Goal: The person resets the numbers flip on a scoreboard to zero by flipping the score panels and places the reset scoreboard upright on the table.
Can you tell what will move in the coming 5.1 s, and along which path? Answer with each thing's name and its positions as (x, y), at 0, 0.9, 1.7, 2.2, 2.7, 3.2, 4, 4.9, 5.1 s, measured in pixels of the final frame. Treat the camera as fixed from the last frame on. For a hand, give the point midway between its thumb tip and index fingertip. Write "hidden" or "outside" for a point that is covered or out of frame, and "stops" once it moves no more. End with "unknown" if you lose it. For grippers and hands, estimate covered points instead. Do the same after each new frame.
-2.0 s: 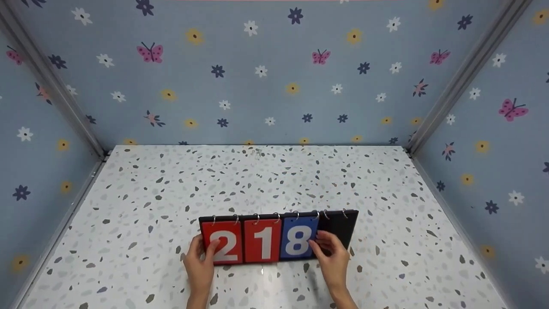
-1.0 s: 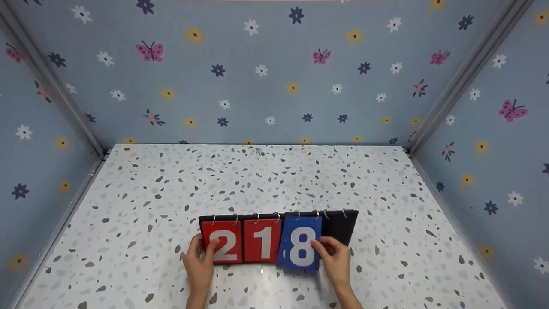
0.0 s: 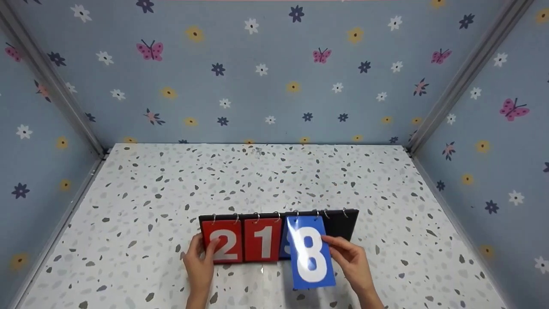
blue number 8 card: (311, 251) (312, 203) (304, 183) (301, 187) hidden hidden hidden hidden hidden
blue number 9 card: (286, 243) (286, 243) (286, 243) (286, 243) (286, 243) (286, 243) (299, 239) (301, 243) (302, 248)
right hand: (321, 239) (318, 203) (310, 181) (309, 177) (319, 186) (321, 214) (310, 236) (307, 241) (311, 238)

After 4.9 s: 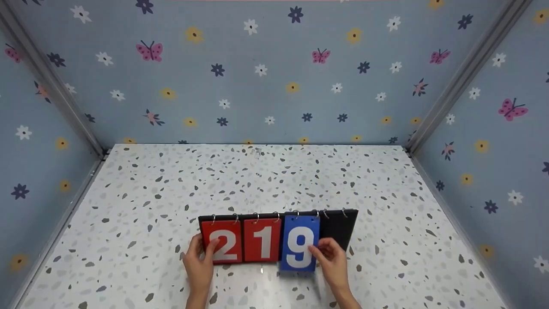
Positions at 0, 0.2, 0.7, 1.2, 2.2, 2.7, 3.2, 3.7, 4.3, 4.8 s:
blue number 9 card: (300, 243) (301, 248) (309, 250) (315, 230) (304, 184) (302, 186) hidden hidden hidden hidden
left hand: (208, 232) (209, 231) (208, 232) (208, 231) (208, 231) (208, 232) (209, 231) (203, 231) (226, 239) (243, 241)
right hand: (306, 241) (310, 238) (318, 236) (320, 222) (312, 184) (312, 177) (328, 188) (346, 209) (345, 222) (335, 224)

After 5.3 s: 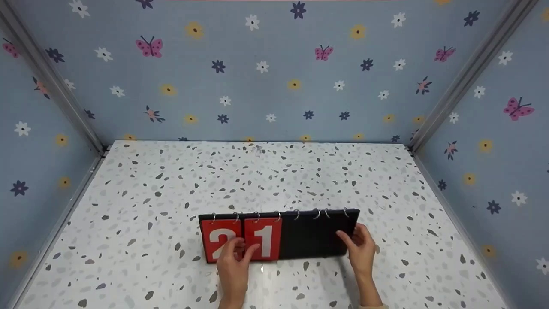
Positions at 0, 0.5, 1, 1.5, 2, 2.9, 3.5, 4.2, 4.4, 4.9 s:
red number 1 card: (262, 239) (263, 239) (263, 241) (264, 250) (265, 253) (263, 200) (261, 186) hidden hidden hidden
left hand: (246, 238) (246, 238) (245, 239) (249, 247) (241, 247) (242, 195) (243, 179) (238, 186) (239, 195) (240, 225)

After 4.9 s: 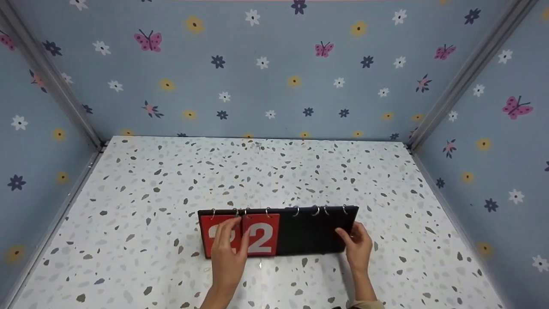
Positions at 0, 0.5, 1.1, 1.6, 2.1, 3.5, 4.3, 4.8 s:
red number 2 card: (261, 235) (261, 235) (262, 238) (261, 239) (259, 247) (265, 192) (263, 185) hidden
left hand: (240, 221) (241, 233) (245, 236) (242, 236) (243, 243) (244, 187) (244, 174) (239, 185)

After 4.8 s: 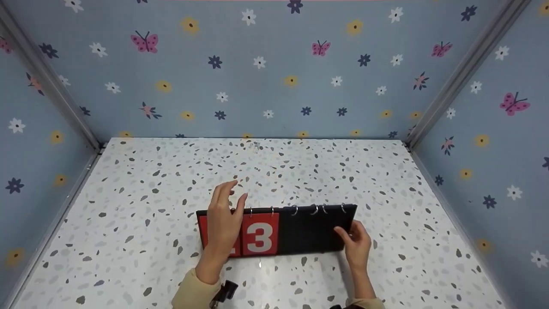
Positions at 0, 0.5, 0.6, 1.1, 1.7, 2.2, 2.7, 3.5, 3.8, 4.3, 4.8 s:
red number 3 card: (260, 234) (260, 234) (260, 234) (260, 234) (262, 236) (263, 239) (261, 246) (263, 242) (264, 226) (264, 195) (264, 180)
left hand: (237, 185) (235, 217) (236, 222) (243, 232) (247, 235) (244, 235) (242, 239) (239, 233) (240, 221) (242, 194) (244, 178)

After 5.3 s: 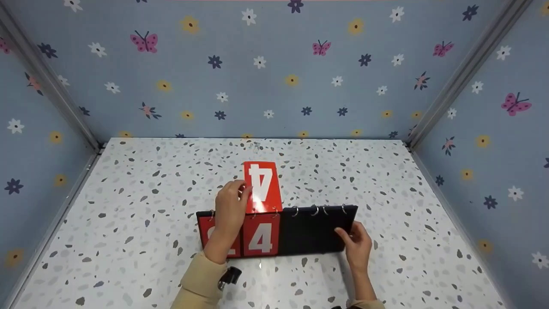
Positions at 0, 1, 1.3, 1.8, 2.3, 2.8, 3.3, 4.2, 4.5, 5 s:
red number 4 card: (261, 235) (261, 235) (261, 235) (261, 235) (262, 235) (263, 238) (262, 244) (266, 238) (264, 215) (265, 187)
left hand: (244, 182) (244, 218) (241, 228) (242, 235) (245, 235) (245, 238) (240, 236) (241, 229) (242, 212) (246, 186)

